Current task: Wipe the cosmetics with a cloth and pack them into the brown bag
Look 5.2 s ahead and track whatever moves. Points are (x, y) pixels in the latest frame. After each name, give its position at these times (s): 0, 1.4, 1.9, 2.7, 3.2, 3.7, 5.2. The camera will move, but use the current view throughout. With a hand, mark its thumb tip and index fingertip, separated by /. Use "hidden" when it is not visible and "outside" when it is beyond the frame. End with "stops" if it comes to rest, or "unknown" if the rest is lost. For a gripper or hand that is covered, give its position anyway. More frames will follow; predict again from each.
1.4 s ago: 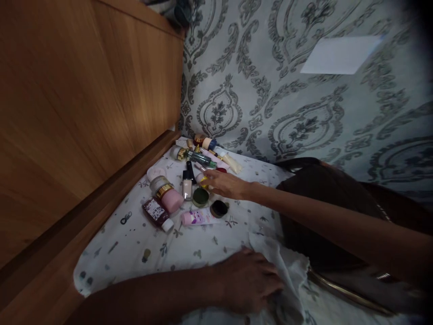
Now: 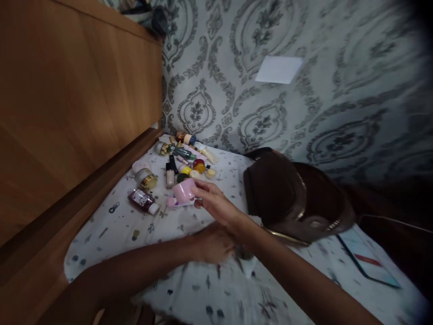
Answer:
pink round jar: (185, 190) (212, 199) (212, 198) (214, 198) (214, 199) (214, 198) (242, 210)
white wiping cloth: (245, 257) (251, 230) (251, 230) (251, 230) (251, 230) (251, 230) (225, 220)
red perfume bottle with gold cap: (180, 136) hidden hidden hidden hidden hidden (346, 272)
left hand: (234, 246)/(244, 241) (206, 173)/(205, 167) (204, 167)/(202, 159) (190, 143)/(187, 140) unknown
right hand: (190, 188)/(184, 187) (214, 207)/(217, 188) (214, 207)/(216, 188) (214, 206)/(216, 188) (214, 209)/(218, 187) (215, 208)/(217, 188) (305, 242)/(286, 230)

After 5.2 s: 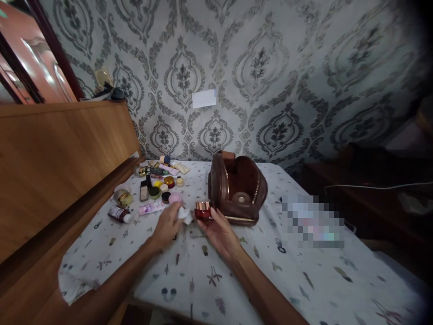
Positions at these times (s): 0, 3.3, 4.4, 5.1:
white wiping cloth: (184, 215) (189, 210) (186, 209) (196, 215)
red perfume bottle with gold cap: (203, 211) (191, 221) (194, 227) (202, 225)
left hand: (183, 215)/(186, 212) (192, 206)/(190, 203) (195, 223)/(190, 208) (201, 210)/(202, 205)
right hand: (211, 208)/(206, 205) (189, 226)/(192, 215) (203, 219)/(197, 215) (208, 212)/(200, 212)

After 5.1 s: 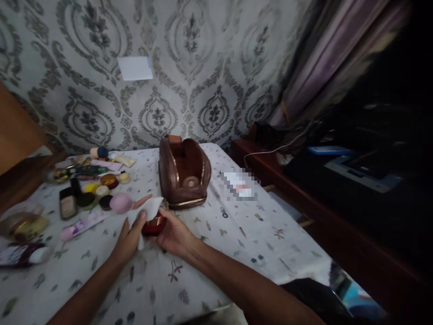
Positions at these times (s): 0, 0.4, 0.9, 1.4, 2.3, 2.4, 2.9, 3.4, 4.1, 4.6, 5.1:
white wiping cloth: (147, 212) (135, 211) (134, 211) (145, 209) (151, 218) (150, 218) (135, 217) (134, 208) (143, 227) (152, 225) (139, 225)
red perfume bottle with gold cap: (153, 225) (148, 220) (145, 220) (152, 224) (154, 207) (150, 208) (149, 219) (147, 214) (147, 209) (154, 204) (144, 207)
left hand: (149, 209)/(151, 201) (140, 205)/(140, 198) (139, 205)/(140, 197) (144, 208)/(146, 199) (152, 219)/(151, 198) (149, 222)/(151, 200) (142, 221)/(140, 197) (136, 205)/(136, 192) (145, 223)/(139, 194) (151, 224)/(145, 198) (137, 221)/(132, 196)
right hand: (157, 208)/(150, 210) (156, 204)/(149, 209) (155, 206)/(150, 210) (155, 206)/(153, 208) (155, 207)/(154, 205) (151, 212)/(151, 209) (153, 210)/(153, 206) (155, 206)/(147, 209) (155, 204)/(142, 219) (161, 200)/(152, 213) (143, 225)/(155, 205)

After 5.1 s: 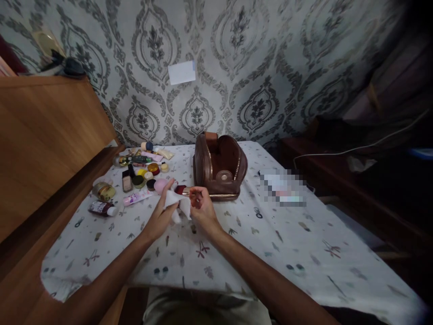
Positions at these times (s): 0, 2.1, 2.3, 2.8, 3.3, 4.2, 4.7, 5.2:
white wiping cloth: (178, 204) (193, 204) (191, 204) (191, 204) (191, 203) (196, 201) (168, 192) (130, 149)
left hand: (176, 200)/(173, 181) (194, 204)/(199, 202) (192, 205)/(198, 201) (192, 206)/(199, 202) (192, 206)/(197, 202) (193, 204)/(203, 200) (166, 195)/(172, 193) (136, 151)/(135, 153)

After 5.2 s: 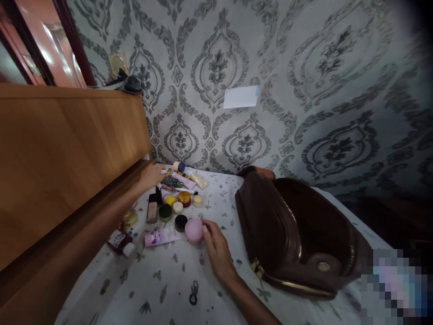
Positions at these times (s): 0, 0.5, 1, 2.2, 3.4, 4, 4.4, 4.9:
white wiping cloth: (163, 172) (160, 163) (158, 155) (211, 256) (219, 254) (227, 257) (209, 240) (214, 242)
black and gold cosmetic case: hidden hidden (162, 157) (233, 260) (224, 278) (237, 271) (227, 260) (230, 259)
left hand: (169, 174)/(167, 176) (162, 169)/(160, 166) (163, 161)/(163, 153) (218, 239)/(211, 232) (221, 243)/(220, 240) (233, 267)/(235, 250) (215, 237)/(216, 230) (225, 260)/(218, 224)
right hand: (204, 228)/(199, 222) (206, 228)/(201, 222) (207, 226)/(201, 221) (222, 284)/(231, 246) (211, 303)/(219, 247) (221, 279)/(227, 243) (245, 270)/(230, 256) (241, 268)/(237, 261)

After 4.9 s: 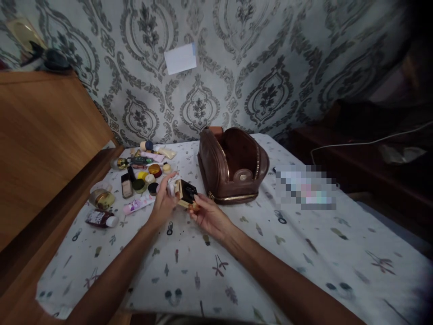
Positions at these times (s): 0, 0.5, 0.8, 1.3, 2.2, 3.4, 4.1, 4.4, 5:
white wiping cloth: (172, 186) (171, 189) (166, 188) (172, 186) hidden (177, 192) (190, 206) (171, 200) (169, 198)
left hand: (180, 193)/(175, 174) (182, 190)/(179, 179) (173, 184)/(171, 178) (183, 198)/(178, 172) unknown
right hand: (192, 195)/(194, 195) (198, 188)/(196, 193) (194, 195)/(196, 194) (192, 199)/(196, 187) (194, 196)/(194, 190) (191, 197)/(190, 186) (194, 194)/(195, 187) (191, 195)/(194, 189) (191, 198)/(193, 193)

